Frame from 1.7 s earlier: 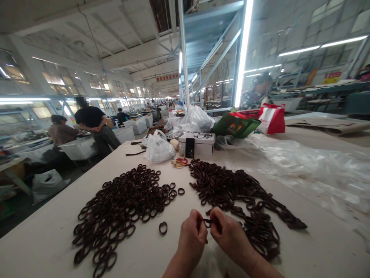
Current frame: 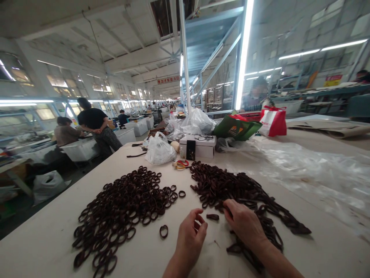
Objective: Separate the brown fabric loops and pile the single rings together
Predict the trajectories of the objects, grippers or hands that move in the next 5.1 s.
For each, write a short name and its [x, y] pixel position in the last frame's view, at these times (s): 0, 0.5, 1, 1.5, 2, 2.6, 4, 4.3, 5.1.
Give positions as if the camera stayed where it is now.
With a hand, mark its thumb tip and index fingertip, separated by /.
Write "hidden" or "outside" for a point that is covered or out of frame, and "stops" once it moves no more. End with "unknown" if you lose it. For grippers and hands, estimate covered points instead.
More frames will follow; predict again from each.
brown fabric loop: [223, 207] [211, 227] [211, 227] [211, 228] [209, 223] [159, 197] hidden hidden hidden
brown fabric loop: [213, 217] [213, 217] [213, 217] [213, 217] [213, 217] [213, 217] [213, 224] [214, 227] [210, 227]
left hand: [205, 223]/[203, 213] [212, 230]/[206, 232] [208, 230]/[207, 231] [209, 230]/[208, 232] [201, 225]/[202, 226] [164, 199]/[159, 198] [211, 232]/[210, 230] [214, 238]/[212, 238] [209, 228]/[206, 231]
right hand: [227, 208]/[225, 210] [214, 227]/[211, 227] [217, 228]/[216, 230] [218, 231]/[216, 233] [218, 224]/[212, 224] [222, 216]/[219, 214] [214, 219]/[208, 216] [213, 224]/[210, 226] [214, 231]/[215, 232]

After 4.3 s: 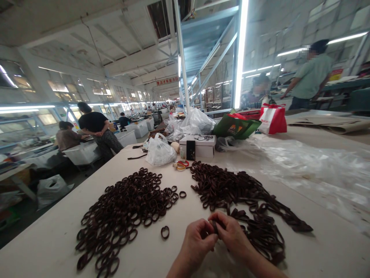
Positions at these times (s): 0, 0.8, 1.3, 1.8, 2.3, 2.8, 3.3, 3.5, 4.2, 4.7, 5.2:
brown fabric loop: [213, 226] [210, 227] [209, 224] [213, 226] [197, 214] hidden hidden hidden hidden hidden hidden
brown fabric loop: hidden hidden hidden hidden hidden [227, 215] [221, 228] [215, 235] [212, 225] [214, 230] [208, 230]
left hand: [215, 238]/[213, 238] [210, 228]/[206, 231] [203, 226]/[202, 222] [214, 236]/[209, 231] [201, 220]/[197, 222] [193, 217]/[193, 213] [207, 227]/[208, 223] [214, 231]/[216, 235] [211, 225]/[211, 232] [216, 238]/[213, 236] [204, 229]/[204, 230]
right hand: [213, 224]/[210, 226] [214, 231]/[216, 232] [217, 225]/[215, 223] [219, 227]/[217, 224] [214, 225]/[211, 218] [226, 221]/[226, 218] [221, 228]/[219, 229] [215, 225]/[214, 228] [213, 230]/[207, 223] [216, 228]/[213, 230] [216, 235]/[217, 237]

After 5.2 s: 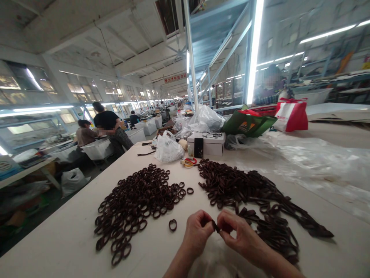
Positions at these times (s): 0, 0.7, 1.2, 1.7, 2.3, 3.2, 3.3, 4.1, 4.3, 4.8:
brown fabric loop: [216, 226] [217, 222] [178, 196] [181, 210] stops
brown fabric loop: hidden hidden hidden [229, 207] [221, 230] [222, 227] [223, 228] [216, 228] [217, 226] [216, 223]
left hand: [212, 225]/[212, 226] [208, 223]/[210, 222] [181, 199]/[177, 193] [208, 217]/[210, 210] [218, 225]/[221, 222] [223, 235]/[219, 234] [222, 236]/[219, 235] [213, 228]/[214, 228] [216, 230]/[215, 228] [208, 227]/[211, 222]
right hand: [224, 232]/[224, 234] [225, 225]/[223, 226] [235, 209]/[233, 207] [240, 209]/[239, 211] [219, 226]/[223, 224] [219, 224]/[214, 223] [220, 225]/[214, 224] [224, 232]/[224, 235] [223, 228]/[223, 230] [225, 226]/[220, 227]

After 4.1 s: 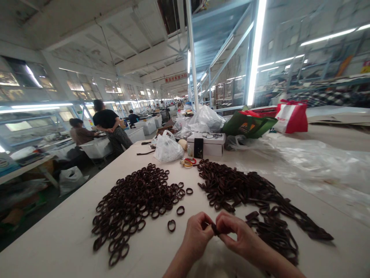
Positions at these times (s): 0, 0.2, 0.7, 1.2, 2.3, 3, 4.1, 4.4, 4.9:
brown fabric loop: hidden hidden hidden hidden [233, 213] [222, 223] [217, 230] [220, 227] [217, 226]
left hand: [212, 229]/[213, 229] [215, 231]/[214, 230] [208, 228]/[210, 222] [217, 233]/[216, 229] [193, 206]/[183, 191] [220, 224]/[217, 229] [215, 230]/[215, 229] [216, 233]/[216, 231] [208, 228]/[213, 225]
right hand: [223, 234]/[224, 237] [223, 229]/[222, 231] [224, 227]/[219, 228] [222, 225]/[224, 228] [241, 218]/[236, 220] [224, 221]/[222, 220] [223, 232]/[222, 234] [228, 229]/[225, 228] [226, 229]/[225, 230]

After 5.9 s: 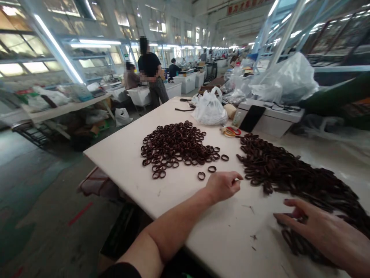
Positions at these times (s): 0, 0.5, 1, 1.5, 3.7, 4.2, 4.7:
brown fabric loop: hidden [271, 206] [271, 198] [270, 198] hidden hidden [250, 201]
pile of brown fabric rings: [173, 144] [173, 144] [171, 145] [166, 144] hidden hidden [171, 144]
left hand: [237, 182]/[242, 178] [245, 189]/[247, 179] [216, 154]/[217, 153] [195, 141]/[196, 140] unknown
right hand: [276, 212]/[282, 204] [273, 206]/[272, 205] [277, 199]/[274, 195] [277, 200]/[272, 194] unknown

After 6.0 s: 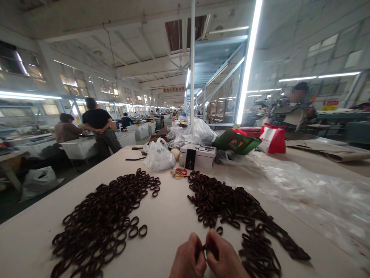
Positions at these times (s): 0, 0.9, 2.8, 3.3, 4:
brown fabric loop: [204, 248] [155, 206] hidden hidden hidden
brown fabric loop: hidden [215, 233] hidden hidden [200, 252]
left hand: [202, 253]/[201, 252] [158, 210]/[152, 200] [205, 253]/[194, 263] unknown
right hand: [210, 253]/[209, 251] [219, 229]/[215, 226] unknown

